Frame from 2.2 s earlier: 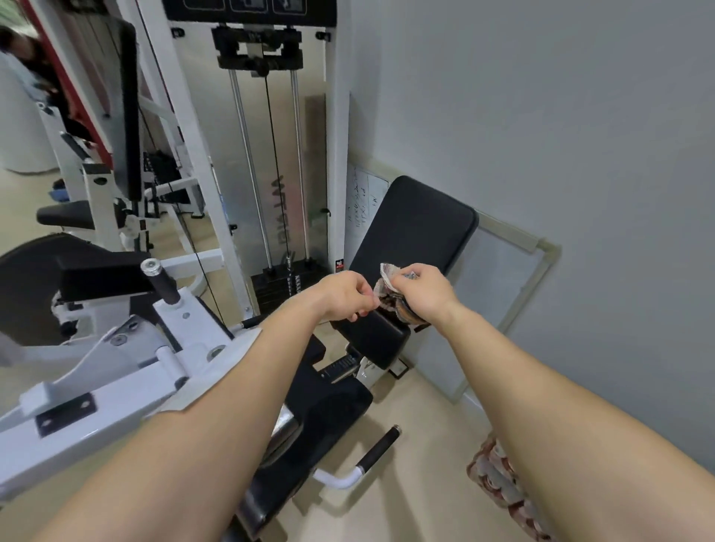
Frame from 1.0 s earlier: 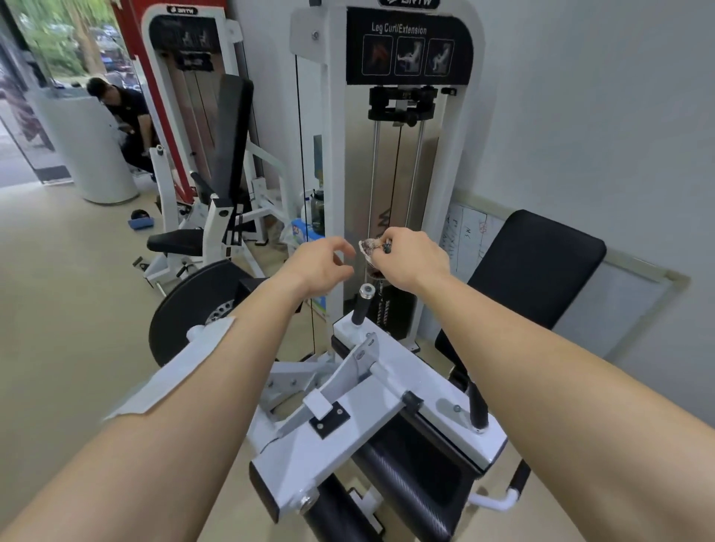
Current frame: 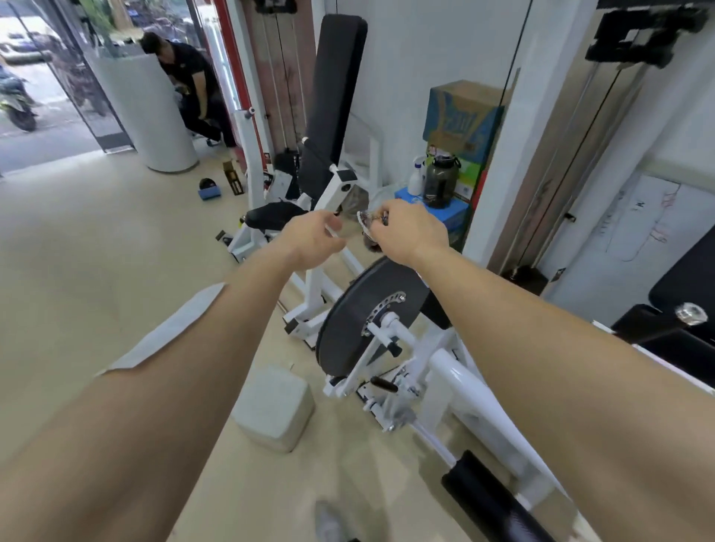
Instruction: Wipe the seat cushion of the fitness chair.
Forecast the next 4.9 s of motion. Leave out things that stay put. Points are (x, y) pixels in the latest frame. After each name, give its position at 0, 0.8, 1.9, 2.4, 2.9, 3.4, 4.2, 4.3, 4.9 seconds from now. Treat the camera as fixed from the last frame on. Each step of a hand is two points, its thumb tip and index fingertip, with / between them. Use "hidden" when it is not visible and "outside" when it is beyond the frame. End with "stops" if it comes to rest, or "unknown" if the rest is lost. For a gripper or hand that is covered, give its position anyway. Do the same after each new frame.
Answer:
striped cloth: (369, 226) (292, 130) (267, 94) (304, 85) (321, 62) (339, 31) (324, 50) (325, 31) (325, 16)
left hand: (344, 239)/(339, 227) (283, 130)/(285, 123) (268, 82)/(271, 81) (304, 75)/(308, 76) (313, 54)/(315, 52) (321, 33)/(326, 23) (321, 33)/(325, 24) (321, 34)/(325, 28) (318, 28)/(323, 22)
right hand: (377, 218)/(379, 222) (293, 123)/(294, 129) (272, 80)/(267, 90) (309, 77)/(306, 79) (324, 57)/(322, 59) (333, 46)/(340, 32) (320, 60)/(324, 48) (323, 41)/(327, 28) (324, 27)/(328, 17)

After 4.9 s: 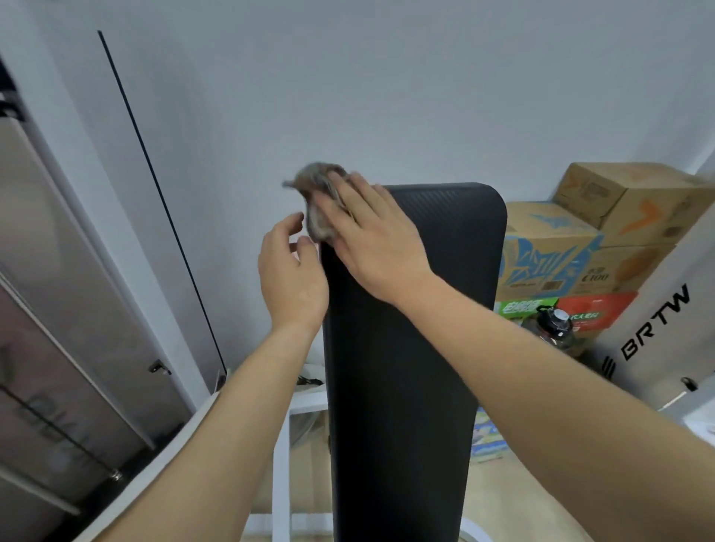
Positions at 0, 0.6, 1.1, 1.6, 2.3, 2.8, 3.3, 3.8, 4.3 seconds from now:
striped cloth: (318, 198) (455, 168) (336, 174) (490, 174) (355, 228) (339, 338) (366, 376) (413, 464) (459, 291)
left hand: (299, 239)/(300, 215) (345, 181)/(361, 178) (291, 203)/(299, 185) (388, 215)/(388, 186) (325, 336)/(329, 320) (324, 411)/(327, 404) (348, 427)/(350, 409) (378, 465)/(385, 456) (400, 398)/(406, 384)
right hand: (341, 231)/(329, 196) (469, 168)/(472, 194) (343, 180)/(349, 188) (482, 193)/(486, 175) (375, 257)/(362, 222) (355, 360)/(341, 334) (399, 392)/(375, 370) (439, 479)/(418, 458) (459, 318)/(468, 281)

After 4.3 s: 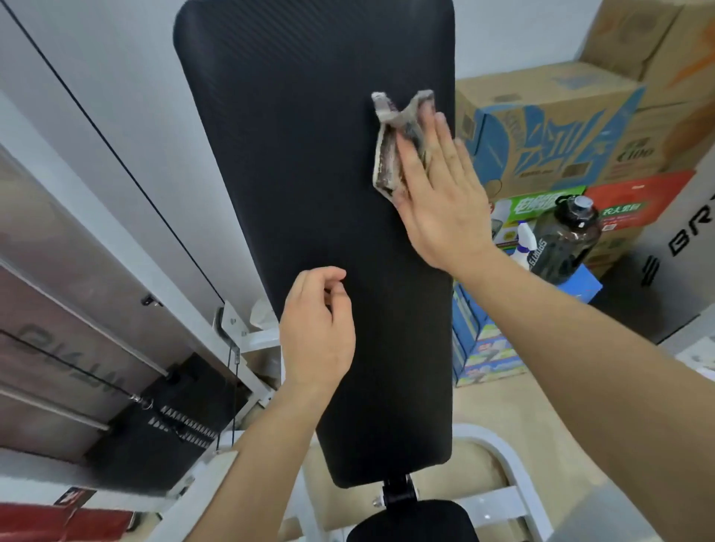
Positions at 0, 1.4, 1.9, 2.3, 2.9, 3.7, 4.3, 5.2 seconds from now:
striped cloth: (400, 143) (332, 464) (351, 284) (399, 377) (406, 368) (335, 470) (309, 381) (417, 467)
left hand: (334, 283)/(343, 269) (305, 456)/(311, 451) (314, 411)/(321, 398) (377, 398)/(387, 394) (385, 428)/(394, 421) (347, 494)/(348, 482) (318, 470)/(329, 461) (414, 477)/(425, 470)
right hand: (404, 180)/(410, 127) (360, 468)/(333, 457) (381, 300)/(356, 280) (422, 387)/(403, 372) (432, 378)/(409, 362) (368, 476)/(341, 463) (337, 396)/(310, 372) (445, 468)/(418, 462)

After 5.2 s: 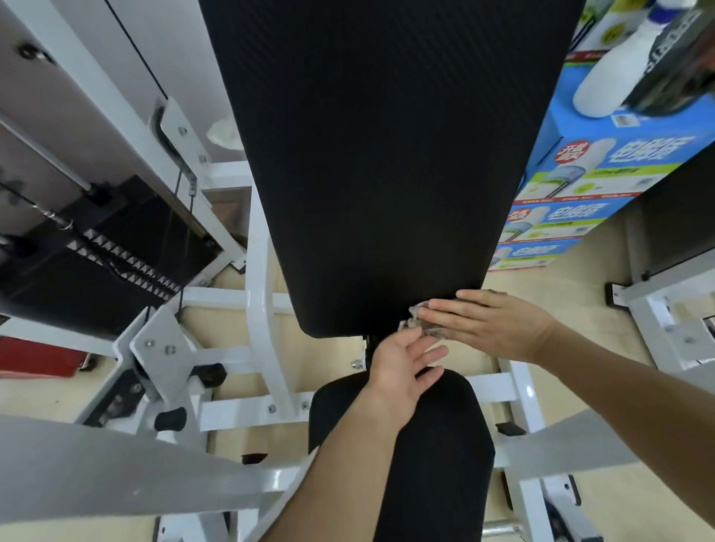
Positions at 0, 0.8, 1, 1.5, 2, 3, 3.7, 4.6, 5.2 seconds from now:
striped cloth: (421, 320) hidden hidden hidden hidden hidden outside (531, 115) (463, 316)

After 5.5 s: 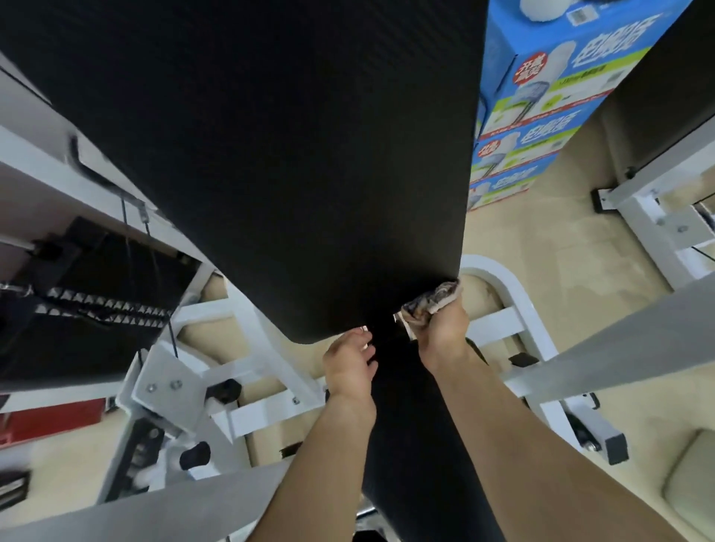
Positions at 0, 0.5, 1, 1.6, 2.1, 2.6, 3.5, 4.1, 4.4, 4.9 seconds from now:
striped cloth: (428, 306) (386, 326) (390, 334) (320, 349) (272, 330) (255, 327) (167, 222) (65, 149) (34, 98) outside
left hand: (364, 342)/(371, 332) (331, 345)/(344, 336) (365, 343)/(378, 335) (329, 357)/(329, 349) (290, 346)/(283, 323) (264, 326)/(276, 314) (196, 257)/(202, 246) (86, 166)/(124, 157) (7, 61)/(80, 93) outside
right hand: (445, 286)/(417, 303) (403, 309)/(384, 304) (403, 312)/(383, 315) (342, 331)/(309, 338) (341, 348)/(325, 348) (312, 351)/(297, 359) (270, 306)/(244, 324) (187, 255)/(169, 283) (157, 149)/(147, 188) outside

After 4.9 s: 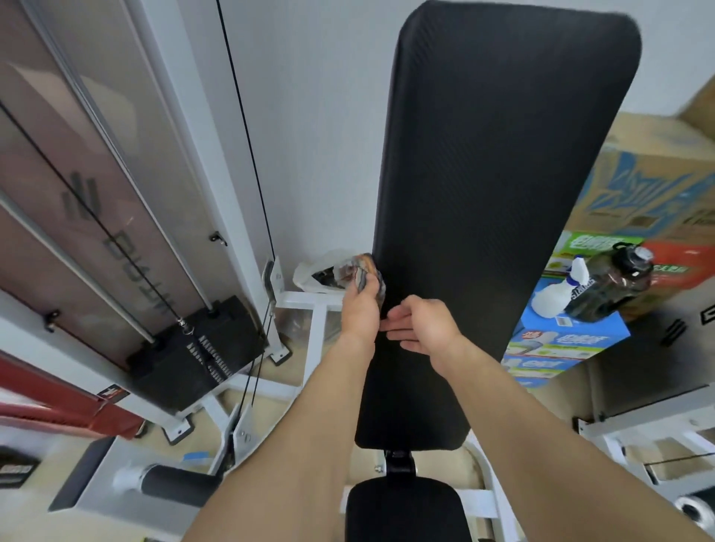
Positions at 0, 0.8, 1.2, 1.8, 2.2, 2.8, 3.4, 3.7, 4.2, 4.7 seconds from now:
striped cloth: (364, 276) (367, 140) (389, 16) (641, 17) (497, 46) (494, 151) (456, 408) (477, 468) outside outside
left hand: (375, 274)/(371, 269) (387, 158)/(390, 157) (412, 21)/(412, 23) (646, 22)/(640, 21) (467, 111)/(491, 38) (468, 202)/(493, 146) (448, 391)/(462, 368) (472, 469)/(474, 447) outside outside
right hand: (404, 307)/(386, 320) (427, 207)/(408, 221) (471, 113)/(445, 128) (646, 51)/outside (474, 121)/(507, 41) (484, 211)/(511, 148) (460, 413)/(460, 363) (507, 496)/(478, 459) outside outside

